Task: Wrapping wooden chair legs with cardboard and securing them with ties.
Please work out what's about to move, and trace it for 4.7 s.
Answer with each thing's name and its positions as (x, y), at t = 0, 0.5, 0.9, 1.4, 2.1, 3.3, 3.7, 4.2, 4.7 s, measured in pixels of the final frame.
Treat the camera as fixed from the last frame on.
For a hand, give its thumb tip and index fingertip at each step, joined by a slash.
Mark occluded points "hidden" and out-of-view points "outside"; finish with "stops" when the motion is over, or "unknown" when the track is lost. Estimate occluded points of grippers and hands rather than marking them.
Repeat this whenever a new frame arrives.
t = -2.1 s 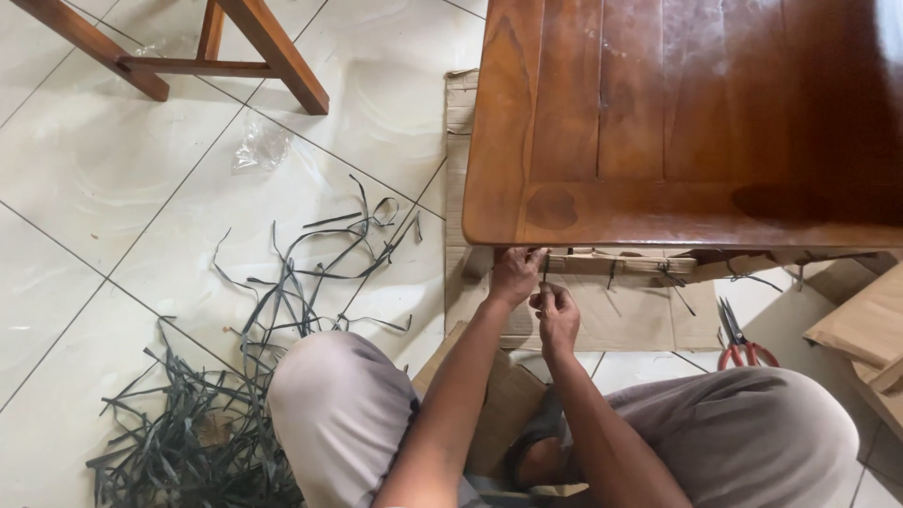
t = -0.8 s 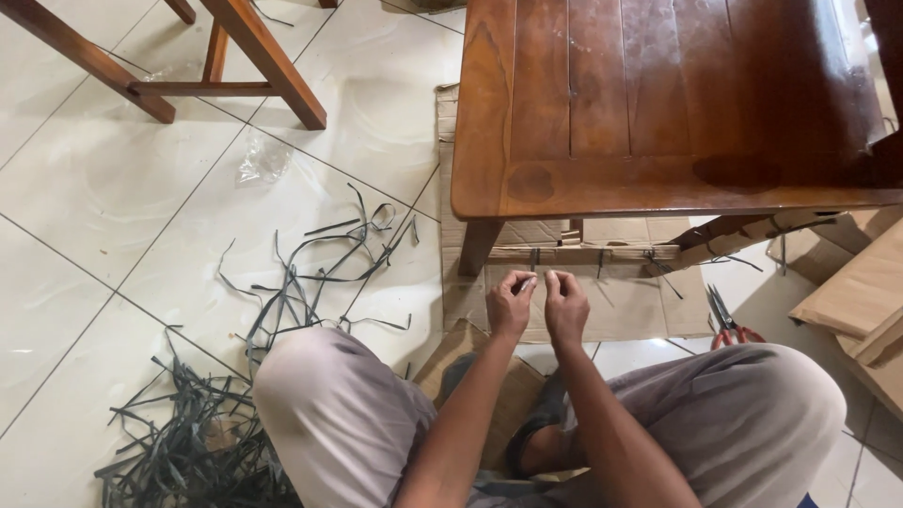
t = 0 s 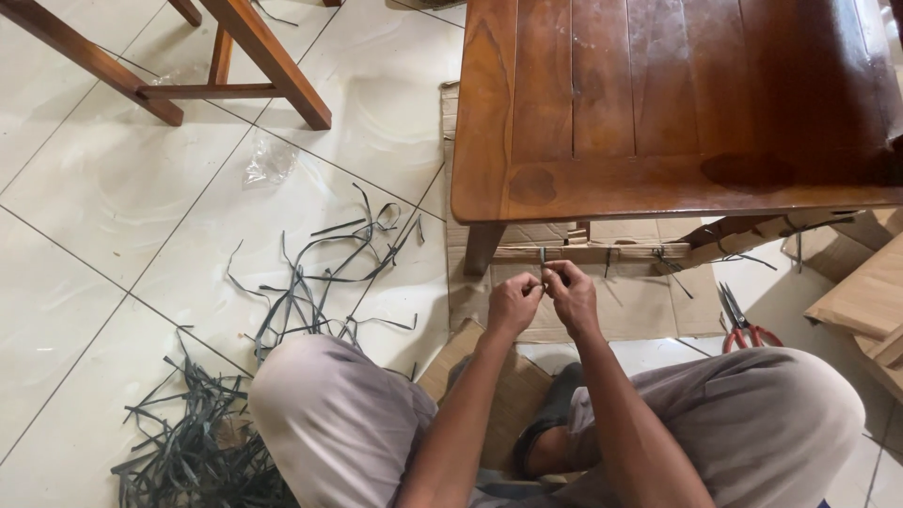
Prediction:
left hand: (540, 290)/(542, 289) (539, 264)/(539, 262) (534, 246)/(537, 254) (539, 264)/(538, 252) (527, 279)/(546, 256) (532, 265)/(531, 266) (540, 250)/(543, 254) (533, 243)/(543, 253) (542, 242)/(546, 239)

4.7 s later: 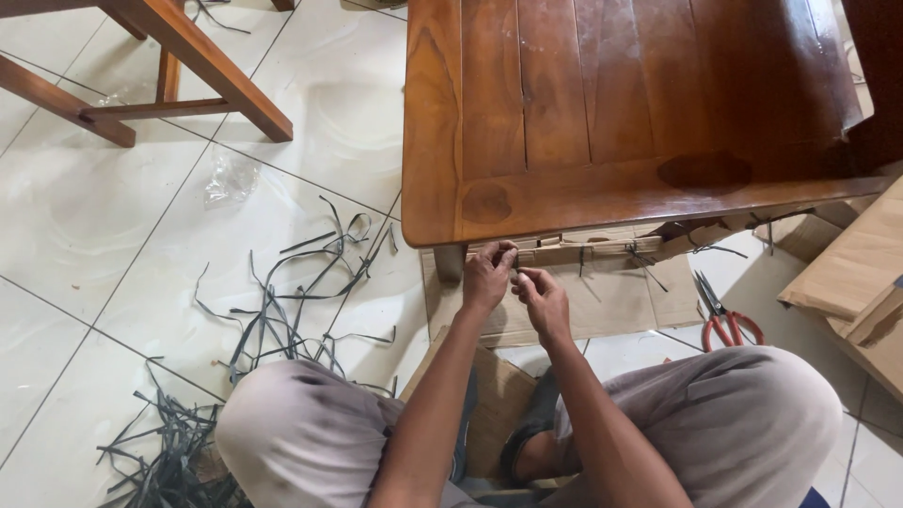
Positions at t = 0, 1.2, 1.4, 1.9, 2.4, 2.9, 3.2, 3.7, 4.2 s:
left hand: (513, 253)/(516, 250) (517, 270)/(512, 266) (516, 269)/(512, 266) (511, 271)/(509, 261) (508, 270)/(507, 258) (512, 275)/(514, 264) (511, 270)/(512, 267) (500, 257)/(496, 251) (502, 258)/(498, 252)
right hand: (522, 278)/(518, 270) (518, 272)/(515, 277) (523, 271)/(521, 270) (519, 265)/(520, 263) (517, 272)/(513, 270) (519, 267)/(517, 266) (520, 267)/(517, 266) (520, 272)/(519, 274) (520, 284)/(520, 290)

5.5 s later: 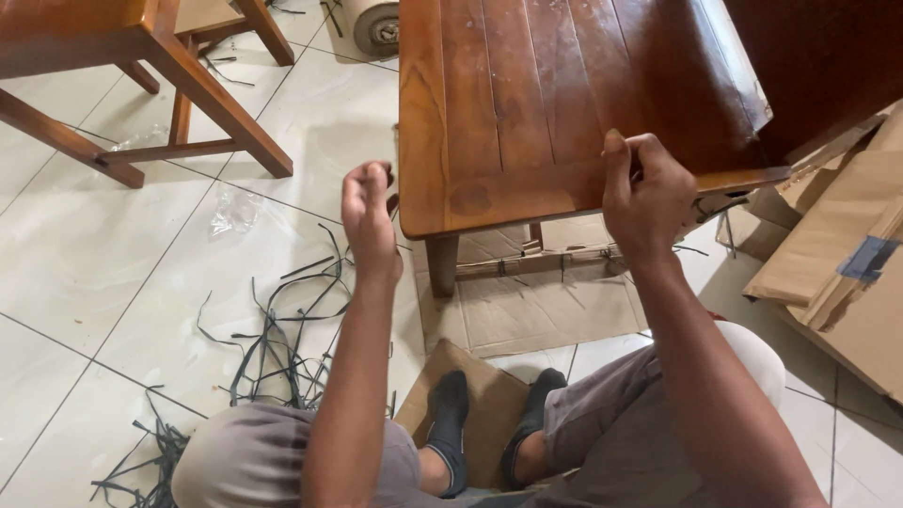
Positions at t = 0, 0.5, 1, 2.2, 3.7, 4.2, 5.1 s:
glossy wooden chair: (581, 92) (571, 97) (576, 71) (537, 105) stops
left hand: (377, 164)/(382, 165) (421, 104)/(417, 86) (428, 87)/(433, 69) (453, 233)/(452, 217) (437, 349)/(437, 343) (402, 338)/(387, 321) (360, 384)/(342, 352)
right hand: (612, 134)/(611, 162) (586, 113)/(600, 146) (610, 68)/(611, 101) (654, 230)/(658, 228) (447, 366)/(450, 356) (452, 379)/(450, 360) (427, 391)/(444, 355)

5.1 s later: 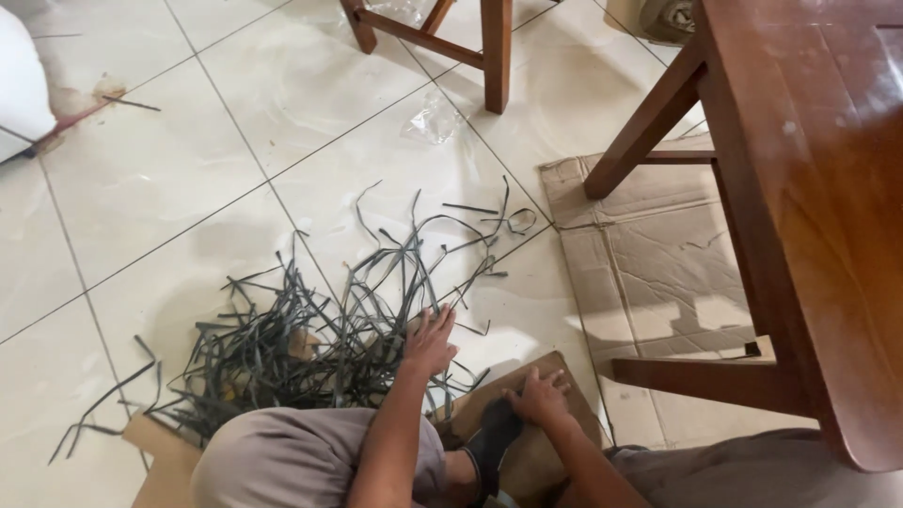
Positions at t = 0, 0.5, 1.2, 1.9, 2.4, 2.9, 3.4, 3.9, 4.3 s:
black plastic tie: (415, 212) (415, 212) (415, 212) (415, 212) (376, 241) (499, 301) (593, 376) (690, 432) outside
left hand: (453, 347)/(452, 309) (415, 358)/(391, 339) (455, 327)/(453, 330) (392, 274)/(381, 258) (378, 267)/(370, 256) (501, 312)/(507, 303) (582, 377)/(594, 384) (665, 446)/(666, 453) (723, 502)/(717, 500)
right hand: (504, 392)/(534, 370) (518, 389)/(526, 375) (503, 387)/(511, 364) (481, 420)/(491, 384) (474, 415)/(484, 383) (530, 309)/(518, 310) (611, 339)/(608, 335) (687, 433)/(681, 417) (748, 495)/(738, 486)

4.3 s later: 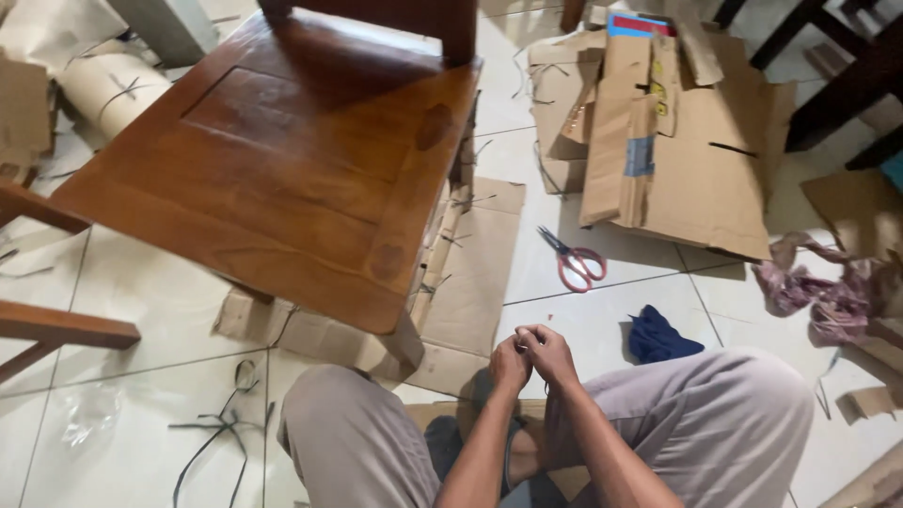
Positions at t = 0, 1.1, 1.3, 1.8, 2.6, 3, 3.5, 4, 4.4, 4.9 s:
black plastic tie: (521, 347) (544, 335) (556, 328) (575, 321) (554, 326) (551, 322) hidden hidden hidden hidden
folded cardboard strip with blue tape: (641, 152) (674, 151) (693, 159) (671, 217) (663, 216) (643, 189) (506, 297) (401, 344) (388, 322) (378, 326)
large flattened cardboard box: (680, 152) (717, 161) (725, 164) (678, 196) stops
left hand: (527, 346)/(528, 348) (554, 333)/(558, 331) (569, 326)/(571, 323) (591, 322)/(592, 314) (566, 326)/(568, 316) (574, 317)/(572, 304) (544, 302)/(472, 277) (435, 328)/(372, 329) (426, 312)/(378, 299) (385, 327)/(383, 306)
right hand: (518, 334)/(515, 333) (638, 222)/(634, 213) (642, 235)/(635, 231) (603, 299)/(595, 290) (654, 288)/(658, 278) (646, 275)/(653, 275) (521, 314)/(511, 315) (434, 334)/(432, 324) (418, 328)/(414, 299) (380, 342)/(402, 317)

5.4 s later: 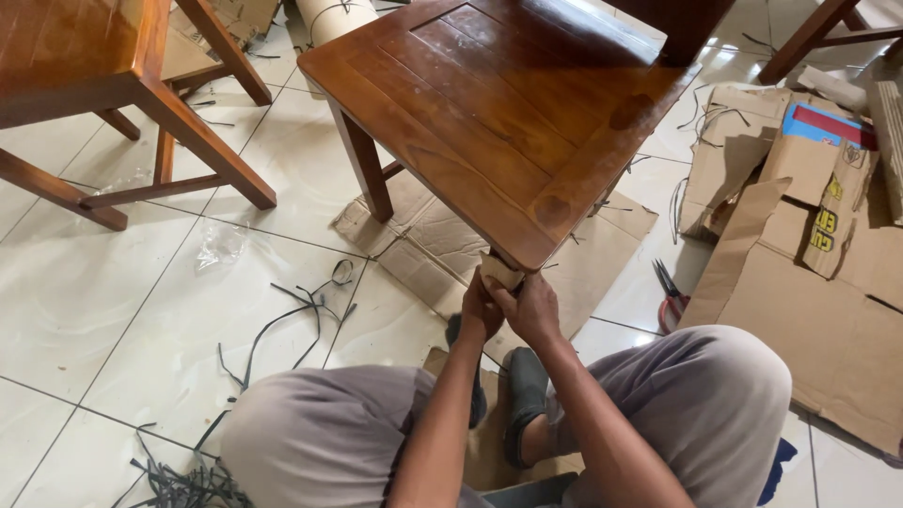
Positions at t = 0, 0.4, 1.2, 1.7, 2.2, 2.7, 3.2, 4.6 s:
black plastic tie: hidden hidden hidden hidden (467, 255) (503, 285) stops
folded cardboard strip with blue tape: (498, 275) (497, 276) (494, 297) (490, 290) (493, 283) (499, 281) stops
left hand: (481, 267)/(492, 264) (483, 263)/(491, 262) (493, 292)/(481, 235) (486, 239)/(505, 247) (465, 250)/(465, 252) (486, 281)/(487, 279) (495, 284)/(493, 290) (502, 285)/(497, 294)
right hand: (488, 285)/(515, 276) (486, 290)/(511, 275) (503, 302)/(506, 277) (498, 297)/(497, 255) (492, 289)/(515, 284) (520, 284)/(527, 284) (520, 291)/(516, 288) (507, 309)/(498, 295)

